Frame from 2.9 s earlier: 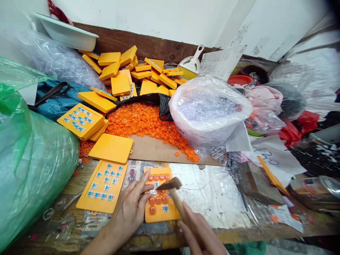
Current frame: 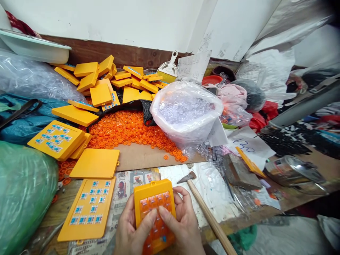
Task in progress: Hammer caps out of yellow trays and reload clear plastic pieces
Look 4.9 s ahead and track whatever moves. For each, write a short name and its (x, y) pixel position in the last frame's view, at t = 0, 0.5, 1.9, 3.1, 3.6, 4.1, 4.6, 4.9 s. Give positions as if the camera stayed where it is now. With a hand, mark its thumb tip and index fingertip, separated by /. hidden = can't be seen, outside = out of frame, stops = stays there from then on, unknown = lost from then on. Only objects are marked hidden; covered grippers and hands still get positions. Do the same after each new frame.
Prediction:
yellow tray with orange caps: (156, 215) (157, 220) (151, 204) (149, 210) (148, 208) (151, 214) (148, 216) (150, 218)
yellow tray with blue switches: (88, 208) (88, 208) (88, 208) (88, 208) (88, 208) (88, 208) (88, 208) (97, 204)
left hand: (156, 208)/(147, 189) (153, 198)/(154, 191) (158, 220)/(149, 195) (157, 227)/(149, 194) (159, 223)/(148, 204) unknown
right hand: (162, 206)/(173, 192) (204, 169)/(196, 164) (190, 144)/(190, 142) (171, 198)/(171, 183) (169, 209)/(164, 207) (169, 212)/(174, 211) (163, 208)/(167, 191) (162, 210)/(166, 193)

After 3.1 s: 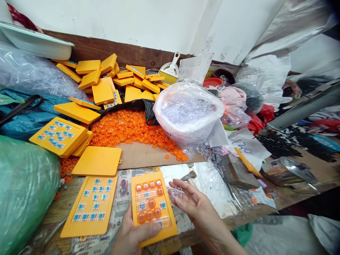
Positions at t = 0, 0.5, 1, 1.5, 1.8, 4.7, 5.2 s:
wooden-handled hammer: (193, 185) (193, 185) (193, 185) (193, 185) (193, 185) (182, 201) (165, 194)
yellow tray with orange caps: (152, 207) (151, 204) (155, 210) (151, 212) (152, 215) (85, 228) (85, 228)
yellow tray with blue switches: (90, 205) (90, 205) (90, 205) (90, 205) (99, 201) (154, 199) (154, 199)
left hand: (161, 222)/(150, 192) (163, 219)/(150, 201) unknown
right hand: (173, 196)/(172, 181) (172, 206)/(167, 204) (172, 208)/(176, 208) (167, 205)/(168, 189) (165, 207)/(167, 191) (186, 211)/(182, 197) (176, 210)/(162, 188)

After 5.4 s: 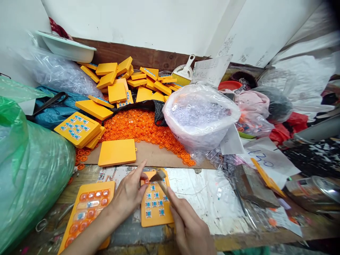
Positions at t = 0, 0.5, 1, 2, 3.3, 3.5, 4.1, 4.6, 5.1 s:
wooden-handled hammer: (167, 193) (191, 196) (188, 197) (191, 194) (186, 195) (192, 195) (192, 196) stops
left hand: (144, 184)/(146, 161) (159, 143)/(160, 141) (154, 156)/(158, 155) (148, 146)/(152, 148) (156, 181)/(161, 164) (155, 156)/(158, 153) (163, 181)/(168, 169) (163, 163)/(163, 155) (163, 155)/(165, 159)
right hand: (177, 210)/(167, 188) (186, 203)/(192, 191) (185, 204)/(189, 191) (187, 198)/(191, 186) (187, 206)/(184, 188) (190, 201)/(192, 189) (191, 204)/(191, 190) (193, 204)/(194, 191) (192, 200)/(194, 188)

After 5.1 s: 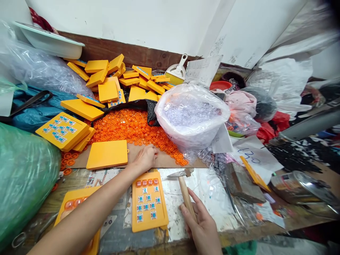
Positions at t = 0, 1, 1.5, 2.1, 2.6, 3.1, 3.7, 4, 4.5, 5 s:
wooden-handled hammer: (186, 197) (177, 203) (177, 201) (179, 201) (166, 185) (167, 196) (179, 201) (169, 205) (193, 204) (191, 206)
left hand: (156, 156)/(158, 160) (152, 189)/(159, 174) (152, 187)/(156, 170) (151, 187)/(157, 169) (151, 187)/(155, 168) (150, 194)/(151, 178) (149, 193)/(148, 173) (149, 194)/(149, 173) (160, 162)/(165, 160) (163, 160)/(164, 165)
right hand: (184, 201)/(186, 188) (187, 222)/(180, 202) (179, 215)/(176, 195) (177, 211)/(177, 195) (159, 189)/(166, 172) (161, 204)/(168, 185) (179, 213)/(177, 193) (182, 225)/(174, 205) (188, 212)/(195, 198) (185, 214)/(194, 200)

